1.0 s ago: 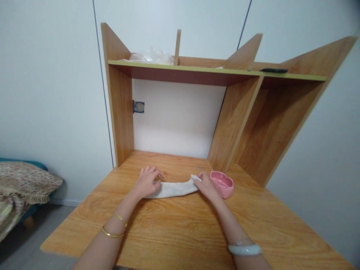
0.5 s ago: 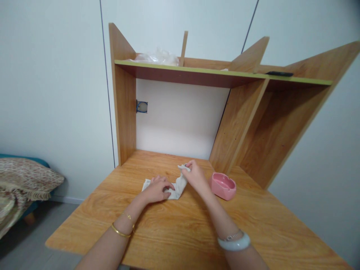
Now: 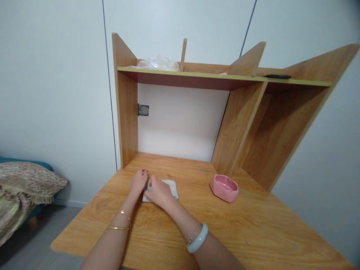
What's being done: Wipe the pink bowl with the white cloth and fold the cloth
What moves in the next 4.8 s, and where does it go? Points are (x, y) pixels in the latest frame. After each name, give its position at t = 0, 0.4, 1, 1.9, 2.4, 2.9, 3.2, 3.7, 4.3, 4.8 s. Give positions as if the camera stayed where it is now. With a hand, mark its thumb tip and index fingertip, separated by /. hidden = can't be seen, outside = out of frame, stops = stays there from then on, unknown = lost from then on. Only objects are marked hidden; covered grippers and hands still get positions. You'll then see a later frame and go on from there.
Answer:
white cloth: (168, 188) (161, 191) (232, 210) (237, 209) stops
left hand: (145, 171)/(146, 172) (149, 170)/(148, 169) (155, 177)/(155, 175) (164, 189)/(164, 181) stops
right hand: (148, 191)/(150, 183) (174, 186)/(177, 179) (246, 212)/(245, 204) (179, 196)/(183, 184) stops

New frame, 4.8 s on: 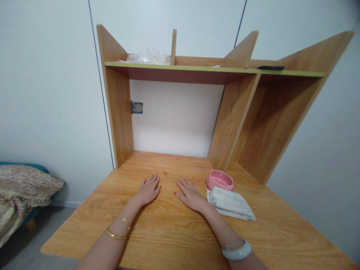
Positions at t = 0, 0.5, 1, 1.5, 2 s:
pink bowl: (220, 181) (220, 181) (220, 181) (220, 181) (192, 177)

